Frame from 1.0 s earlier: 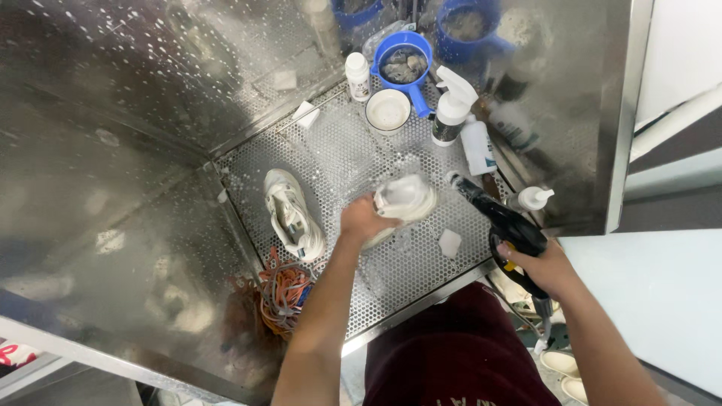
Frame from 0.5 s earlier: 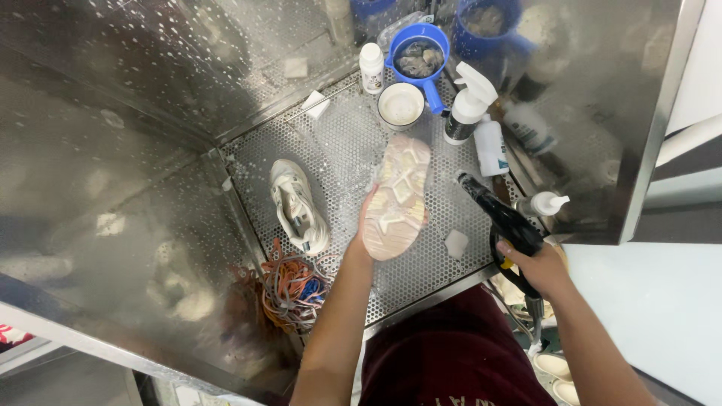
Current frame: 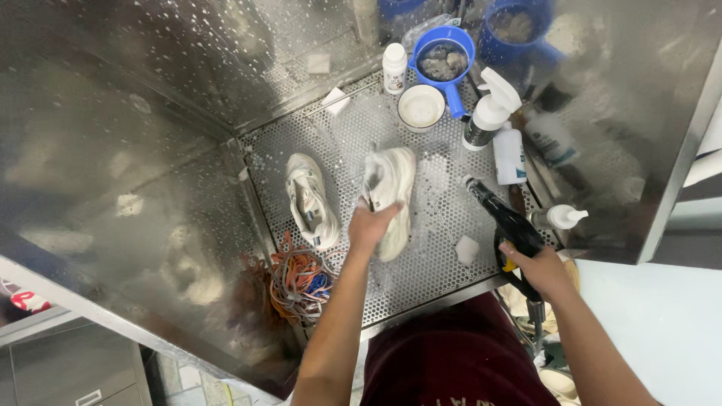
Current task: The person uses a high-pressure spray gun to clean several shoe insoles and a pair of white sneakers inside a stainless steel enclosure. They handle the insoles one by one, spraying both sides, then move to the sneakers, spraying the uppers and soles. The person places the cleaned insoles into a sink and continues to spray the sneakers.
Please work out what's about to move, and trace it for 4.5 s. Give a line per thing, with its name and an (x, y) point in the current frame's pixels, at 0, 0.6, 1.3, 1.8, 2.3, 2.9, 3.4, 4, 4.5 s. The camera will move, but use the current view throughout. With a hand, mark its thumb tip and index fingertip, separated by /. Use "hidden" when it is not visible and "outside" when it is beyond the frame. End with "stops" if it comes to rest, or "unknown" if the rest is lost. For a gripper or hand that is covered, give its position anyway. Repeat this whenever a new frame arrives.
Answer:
white sneaker: (390, 200) (397, 205) (403, 209) (404, 208) (399, 210) (381, 286) outside outside outside
black spray gun: (517, 230) (505, 224) (510, 217) (495, 222) (495, 222) (495, 222) hidden hidden hidden
left hand: (399, 207)/(375, 200) (412, 217)/(371, 200) (372, 217)/(364, 201) (417, 226)/(415, 215) (361, 249)/(353, 239) (329, 387)/(317, 389) outside outside outside
right hand: (503, 249)/(513, 253) (493, 236)/(508, 235) (500, 256)/(542, 225) (432, 261)/(442, 220) (407, 251)/(424, 208) (442, 299)/(400, 252) outside outside outside

